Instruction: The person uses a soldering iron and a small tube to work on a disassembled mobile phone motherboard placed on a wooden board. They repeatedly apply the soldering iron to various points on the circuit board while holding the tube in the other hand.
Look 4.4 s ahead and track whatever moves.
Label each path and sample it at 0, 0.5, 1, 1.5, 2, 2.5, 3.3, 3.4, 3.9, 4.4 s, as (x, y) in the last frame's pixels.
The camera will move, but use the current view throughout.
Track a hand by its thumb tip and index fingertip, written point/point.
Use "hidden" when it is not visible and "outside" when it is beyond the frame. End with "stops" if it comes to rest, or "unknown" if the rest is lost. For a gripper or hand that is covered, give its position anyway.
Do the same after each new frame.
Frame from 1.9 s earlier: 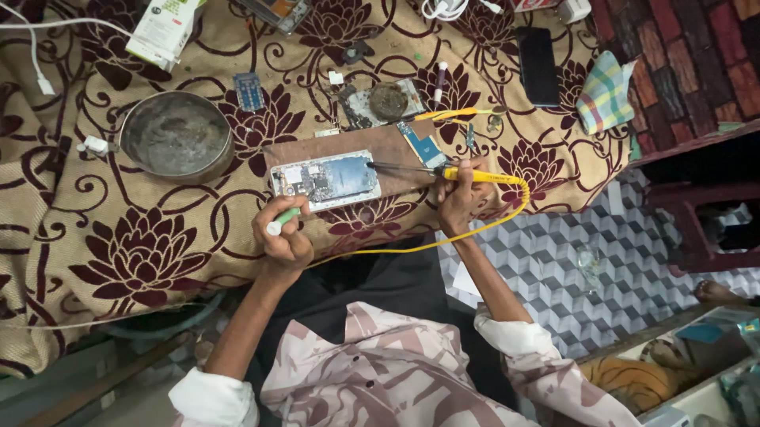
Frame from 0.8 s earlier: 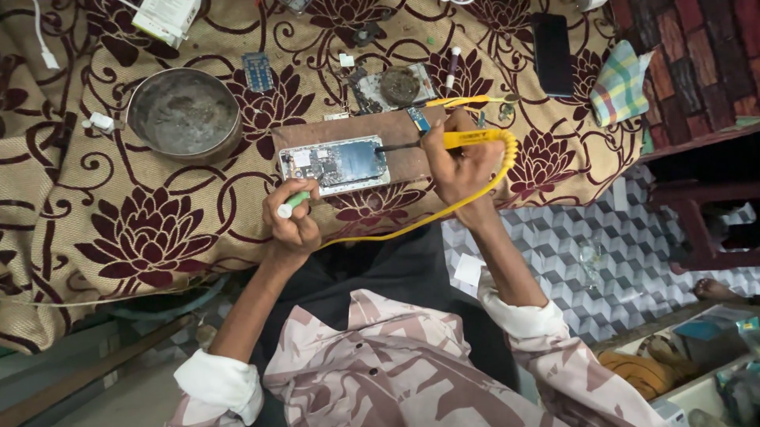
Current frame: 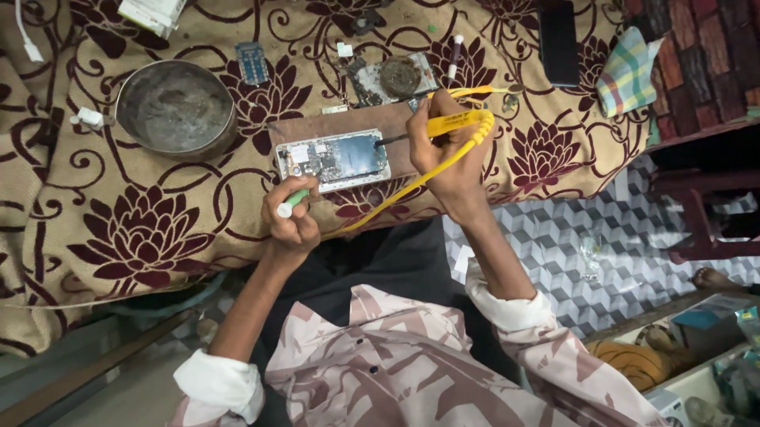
yellow soldering iron: (438, 126) (442, 111) (435, 104) (436, 112) (455, 127) (458, 152) (461, 145) (476, 142) (501, 107) (465, 104)
right hand: (416, 113)/(430, 134) (413, 102)/(432, 103) (416, 104)/(424, 113) (418, 99)/(422, 94) (446, 116)/(445, 133) (463, 138)/(464, 152) (464, 129)/(459, 147) (485, 124)/(479, 138) (518, 96)/(492, 99) (467, 99)/(463, 94)

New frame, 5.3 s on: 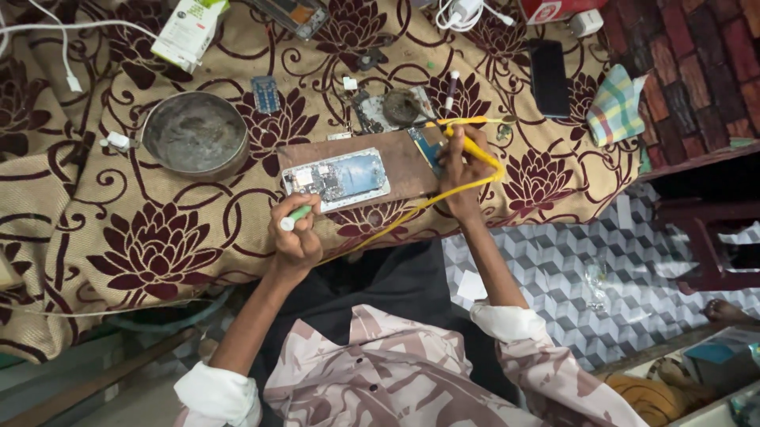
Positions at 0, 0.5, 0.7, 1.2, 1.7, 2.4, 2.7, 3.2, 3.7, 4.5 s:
yellow soldering iron: (461, 138) (462, 136) (461, 137) (456, 131) (464, 121) (468, 118) (460, 118) (465, 118) (456, 120) (473, 168)
right hand: (458, 131)/(453, 127) (469, 129)/(459, 130) (466, 130)/(458, 131) (458, 126)/(449, 125) (469, 105)/(462, 119) (471, 105)/(461, 112) (462, 107)/(454, 114) (466, 107)/(462, 121) (460, 114)/(452, 116) (488, 163)/(472, 161)

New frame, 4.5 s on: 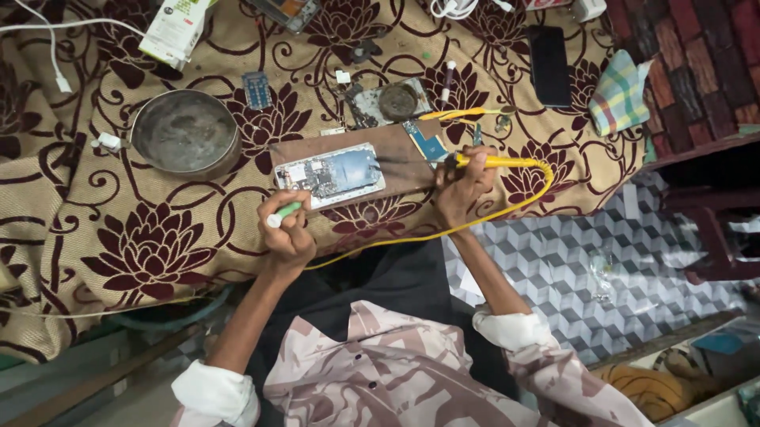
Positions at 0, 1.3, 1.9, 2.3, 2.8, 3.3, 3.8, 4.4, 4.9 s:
yellow soldering iron: (470, 160) (463, 165) (461, 169) (450, 155) (426, 133) (406, 133) (410, 152) (496, 137) (462, 119)
small green tube-like tool with white cap: (283, 213) (285, 213) (289, 214) (289, 214) (282, 208) (279, 207) (274, 214) stops
left hand: (290, 215)/(288, 193) (294, 217)/(292, 192) (298, 215)/(296, 192) (297, 212)/(298, 191) (287, 207)/(287, 183) (286, 207)/(285, 182) (277, 215)/(276, 191) stops
right hand: (485, 154)/(469, 153) (472, 157)/(467, 157) (472, 162)/(467, 163) (457, 146)/(454, 143) (412, 122)/(418, 124) (390, 123)/(407, 105) (393, 156)/(396, 134) (495, 122)/(490, 128) (456, 104)/(457, 112)

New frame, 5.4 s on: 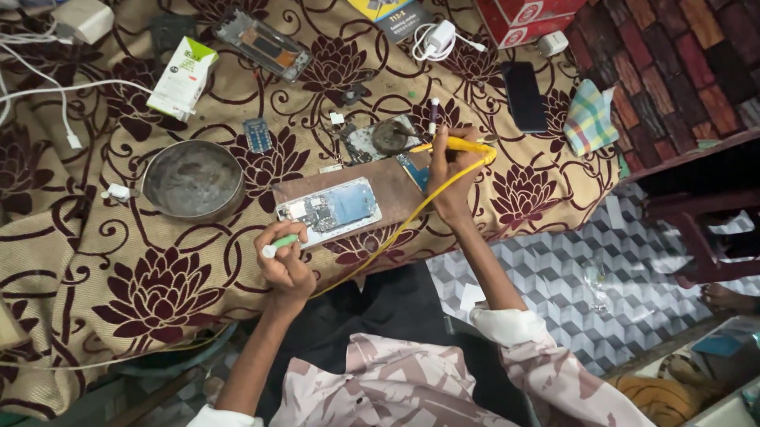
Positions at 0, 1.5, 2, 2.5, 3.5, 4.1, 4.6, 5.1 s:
yellow soldering iron: (449, 142) (446, 141) (450, 136) (442, 134) (455, 202) (462, 195) (457, 186) (454, 199)
left hand: (284, 247)/(285, 224) (286, 246)/(287, 225) (285, 242)/(286, 221) (285, 241)/(287, 219) (274, 238)/(275, 213) (274, 238)/(269, 216) (280, 235)/(277, 215) (277, 238)/(276, 219)
right hand: (441, 131)/(444, 140) (438, 128)/(441, 138) (440, 127)/(439, 135) (437, 123)/(438, 129) (466, 198)/(463, 198) (478, 192)/(467, 192) (471, 197)/(460, 187) (471, 191)/(460, 191)

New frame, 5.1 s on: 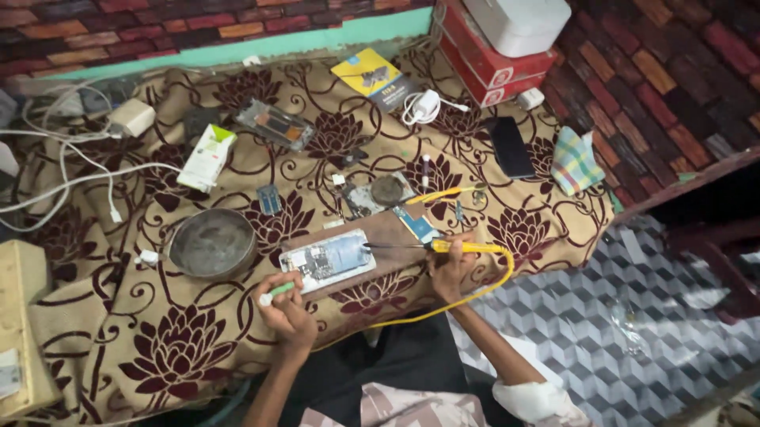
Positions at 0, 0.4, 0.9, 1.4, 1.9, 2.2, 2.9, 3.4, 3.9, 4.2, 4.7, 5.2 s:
yellow soldering iron: (445, 247) (447, 249) (446, 251) (447, 255) (444, 256) (450, 255) (447, 253) (444, 254) (427, 255) (414, 254) (425, 238) (433, 201)
left hand: (279, 291)/(279, 274) (279, 292)/(279, 276) (281, 293)/(282, 278) (281, 294)/(281, 279) (280, 297)/(282, 279) (281, 298)/(282, 279) (282, 296)/(282, 277) (282, 297)/(282, 276) (291, 301)/(291, 278) stops
right hand: (459, 238)/(451, 239) (466, 241)/(452, 242) (470, 238)/(449, 245) (468, 243)/(452, 249) (460, 243)/(452, 250) (471, 242)/(456, 249) (462, 241)/(457, 248) (459, 242)/(455, 247) (435, 243)/(435, 249) (414, 248)/(415, 246) (432, 220)/(434, 234) (439, 191)/(438, 200)

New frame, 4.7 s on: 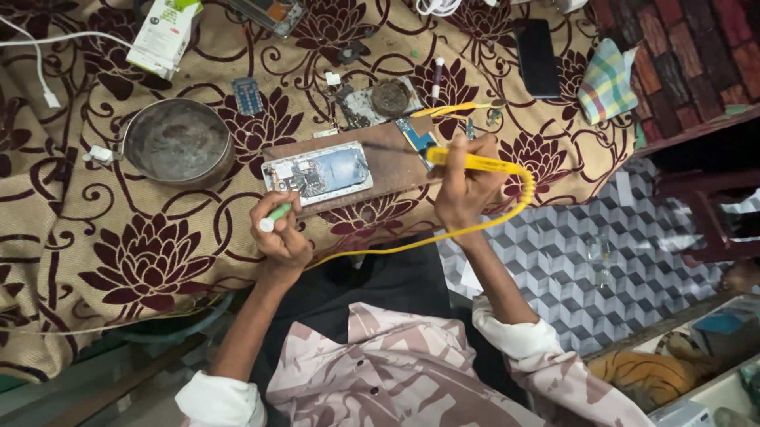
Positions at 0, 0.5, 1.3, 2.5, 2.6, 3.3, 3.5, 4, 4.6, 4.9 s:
yellow soldering iron: (446, 157) (456, 112) (444, 113) (462, 136) (455, 153) (455, 166) (449, 162) (446, 166) (461, 172) (455, 174)
small green tube-like tool with white cap: (274, 217) (275, 213) (275, 215) (264, 207) (262, 203) (261, 207) (267, 202) (264, 196) (268, 208) (265, 207)
left hand: (281, 217)/(282, 192) (279, 216)/(283, 191) (280, 219)/(285, 193) (265, 208)/(272, 182) (265, 207)/(269, 181) (266, 210)/(271, 186) (271, 206)/(274, 186) (262, 200)/(264, 181) (270, 210)/(273, 189) (268, 206)/(272, 185)
right hand: (459, 135)/(457, 153) (466, 99)/(461, 111) (450, 102)/(448, 113) (473, 138)/(462, 123) (474, 152)/(458, 146) (466, 169)/(450, 161) (454, 167)/(445, 160) (448, 171)/(441, 163) (474, 161)/(457, 167) (468, 165)/(452, 169)

